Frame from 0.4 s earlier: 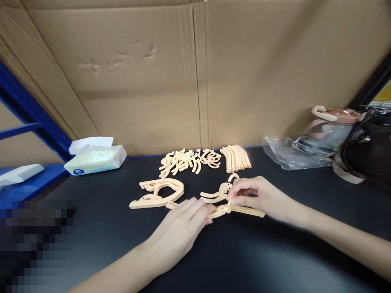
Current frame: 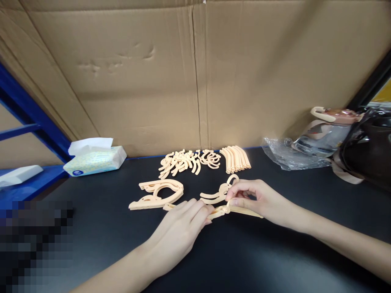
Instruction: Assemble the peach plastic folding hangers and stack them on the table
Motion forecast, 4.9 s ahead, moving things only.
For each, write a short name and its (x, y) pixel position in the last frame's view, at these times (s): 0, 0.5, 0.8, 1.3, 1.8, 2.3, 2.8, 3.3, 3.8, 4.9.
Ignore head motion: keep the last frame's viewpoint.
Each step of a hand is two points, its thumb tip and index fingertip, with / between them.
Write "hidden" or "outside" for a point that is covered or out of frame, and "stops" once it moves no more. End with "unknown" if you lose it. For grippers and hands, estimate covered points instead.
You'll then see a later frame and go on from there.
peach plastic hanger hook: (233, 182) (232, 192) (237, 178) (234, 183) (234, 183) (235, 180) (231, 183) (230, 184) (232, 181) (232, 187)
peach plastic hanger arm: (197, 212) (198, 214) (197, 213) (197, 211) (196, 213) (198, 217) (198, 216) (198, 215) (199, 217) (197, 224)
left hand: (207, 219)/(213, 217) (211, 221)/(217, 215) (207, 217)/(213, 210) (209, 216)/(215, 211) (208, 217)/(213, 210) (213, 224)/(218, 215) (215, 222)/(218, 211) (215, 219)/(219, 207) (214, 219)/(216, 208) (212, 225)/(219, 217)
right hand: (227, 201)/(231, 206) (225, 207)/(223, 213) (231, 192)/(231, 198) (228, 199)/(229, 203) (226, 198)/(227, 203) (227, 194)/(226, 198) (227, 197)/(228, 200) (226, 199)/(229, 205) (225, 194)/(225, 200) (226, 203)/(227, 211)

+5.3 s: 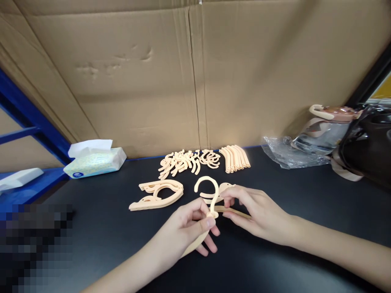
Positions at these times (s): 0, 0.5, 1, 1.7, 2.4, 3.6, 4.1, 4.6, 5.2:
peach plastic hanger hook: (215, 186) (198, 179) (205, 185) (213, 190) (213, 192) (219, 195) (220, 201) (230, 195) (239, 187)
peach plastic hanger arm: (197, 242) (179, 236) (180, 242) (185, 246) (188, 247) (181, 230) (221, 237) (229, 212) (241, 201)
peach plastic hanger arm: (237, 213) (232, 211) (235, 219) (232, 217) (231, 226) (228, 201) (224, 189) (229, 185) (238, 180)
small peach plastic hanger clip: (218, 199) (218, 199) (218, 199) (218, 199) (218, 199) (218, 199) (218, 199) (216, 197) (200, 200)
small peach plastic hanger clip: (218, 193) (218, 193) (218, 193) (218, 193) (218, 193) (218, 193) (218, 193) (218, 193) (200, 192)
left hand: (218, 217)/(212, 223) (204, 197)/(207, 191) (209, 203)/(214, 203) (213, 214)/(220, 214) (217, 218)/(217, 229) (215, 229)/(216, 227) (219, 246)/(225, 226) (218, 242)/(223, 205) (205, 219)/(197, 205)
right hand: (227, 213)/(220, 202) (232, 207)/(219, 210) (230, 210)/(228, 216) (226, 222)/(218, 214) (225, 231)/(221, 224) (231, 219)/(223, 206) (229, 205)/(235, 207) (242, 184)/(242, 191) (254, 178)/(249, 185)

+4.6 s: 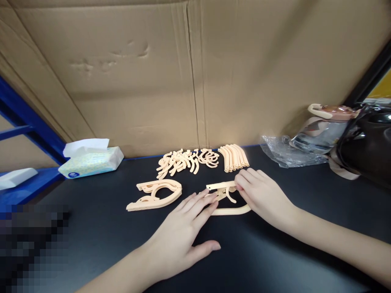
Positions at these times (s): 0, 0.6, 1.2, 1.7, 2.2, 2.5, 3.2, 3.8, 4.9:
peach plastic hanger hook: (229, 195) (238, 187) (240, 182) (242, 177) (237, 173) (233, 181) (231, 187) (230, 188) (229, 195)
peach plastic hanger arm: (229, 212) (240, 201) (235, 202) (237, 198) (235, 197) (232, 208) (232, 217) (232, 221) (233, 223)
peach plastic hanger arm: (229, 185) (237, 180) (234, 185) (243, 173) (238, 168) (235, 176) (234, 181) (233, 182) (233, 191)
small peach plastic hanger clip: (215, 198) (199, 200) (203, 199) (213, 221) (205, 213) (199, 208) (203, 227) (205, 226) (208, 231)
small peach plastic hanger clip: (217, 192) (199, 192) (196, 198) stops
left hand: (217, 243)/(222, 205) (204, 219)/(196, 206) (200, 209)/(205, 202) (213, 230)/(219, 222) (194, 213)/(212, 205) (202, 212)/(203, 204) (215, 227)/(202, 232) (219, 231)/(203, 231) (210, 231)/(200, 233)
right hand: (241, 184)/(241, 191) (253, 178)/(249, 184) (231, 204)/(234, 204) (234, 201)/(231, 203) (231, 200)/(229, 200) (228, 211)/(223, 210) (227, 222)/(228, 222) (228, 228)/(224, 224) (227, 230)/(227, 232)

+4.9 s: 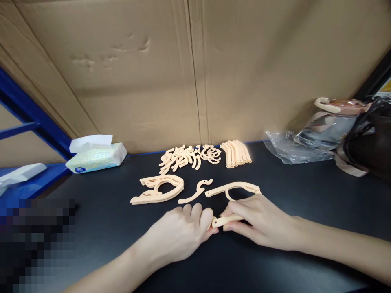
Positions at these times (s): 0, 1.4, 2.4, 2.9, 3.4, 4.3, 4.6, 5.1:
peach plastic hanger hook: (230, 190) (228, 187) (224, 183) (228, 172) (226, 171) (223, 182) (218, 194) (213, 201)
peach plastic hanger arm: (234, 217) (233, 222) (236, 230) (231, 228) (220, 227) (219, 226) (207, 225) (202, 229)
peach plastic hanger arm: (234, 186) (232, 181) (227, 178) (233, 170) (232, 169) (228, 178) (227, 194) (228, 202)
small peach plastic hanger clip: (209, 224) (209, 231) (190, 233) (216, 210) (219, 217) (205, 219) (206, 205) (203, 212)
left hand: (211, 224)/(201, 226) (213, 233)/(204, 236) (210, 253)/(205, 249) (207, 226)/(224, 225) (200, 223)/(222, 214) (203, 232)/(205, 225) (202, 193)/(199, 189) (210, 202)/(202, 204)
right hand: (227, 224)/(227, 225) (227, 227)/(227, 225) (232, 191)/(225, 190) (235, 177)/(229, 180) (236, 178)/(227, 176) (234, 186)/(224, 189) (229, 203)/(215, 205) (225, 215)/(216, 215)

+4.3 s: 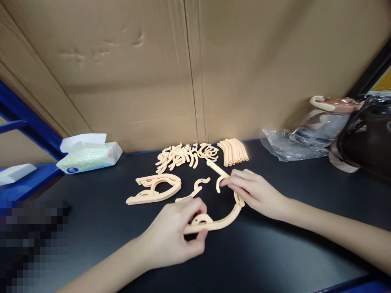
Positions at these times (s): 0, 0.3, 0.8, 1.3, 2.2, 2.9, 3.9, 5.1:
peach plastic hanger hook: (221, 181) (216, 193) (211, 200) (213, 190) (209, 204) (206, 213) (203, 209) hidden
peach plastic hanger arm: (217, 225) (204, 223) (199, 228) (188, 217) (189, 216) (194, 211) (194, 199) (195, 190)
peach plastic hanger arm: (226, 177) (224, 193) (226, 200) (223, 196) (216, 211) (209, 229) (206, 226) (203, 211)
small peach plastic hanger clip: (202, 218) (204, 204) (200, 211) (192, 205) (197, 195) (208, 204) (206, 199) (203, 190)
small peach plastic hanger clip: (195, 190) (195, 190) (195, 190) (195, 190) (195, 190) (195, 190) (225, 194) (229, 194)
left hand: (201, 230)/(202, 224) (200, 192)/(196, 188) (207, 201)/(200, 203) (196, 194)/(195, 197) (197, 206)/(194, 197) (196, 210)/(203, 206) (201, 222)/(202, 207) (202, 215)/(202, 221)
right hand: (232, 184)/(221, 187) (227, 201)/(213, 203) (223, 213)/(214, 213) (222, 213)/(221, 213) (223, 239)/(209, 231) (219, 202)/(206, 185) (244, 199)/(242, 208) (231, 196)/(232, 203)

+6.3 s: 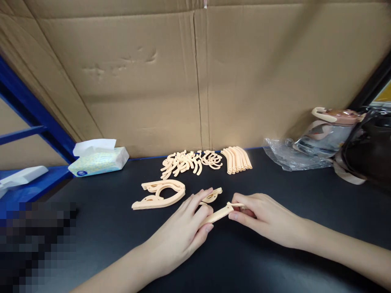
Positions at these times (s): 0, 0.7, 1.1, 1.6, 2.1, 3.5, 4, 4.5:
peach plastic hanger arm: (202, 198) (206, 201) (206, 203) (206, 203) (208, 204) (198, 203) (189, 199) (183, 200)
peach plastic hanger arm: (210, 219) (213, 220) (212, 221) (213, 221) (214, 223) (214, 240) (217, 233) (215, 241)
small peach plastic hanger clip: (210, 199) (213, 201) (214, 203) (214, 203) (215, 205) (212, 201) (200, 194) (193, 190)
small peach plastic hanger clip: (239, 205) (240, 208) (240, 211) (239, 214) (239, 218) (243, 214) (237, 192) (232, 199)
left hand: (208, 223)/(213, 224) (208, 226)/(214, 222) (208, 227)/(212, 224) (207, 227)/(213, 224) (208, 229)/(214, 225) (206, 221)/(215, 209) (205, 220)/(204, 187) (193, 196)/(189, 176)
right hand: (230, 213)/(244, 218) (230, 210)/(245, 220) (231, 216)/(246, 219) (233, 219)/(245, 217) (234, 220)/(247, 219) (238, 239)/(240, 241) (234, 219)/(236, 218) (236, 244)/(245, 233)

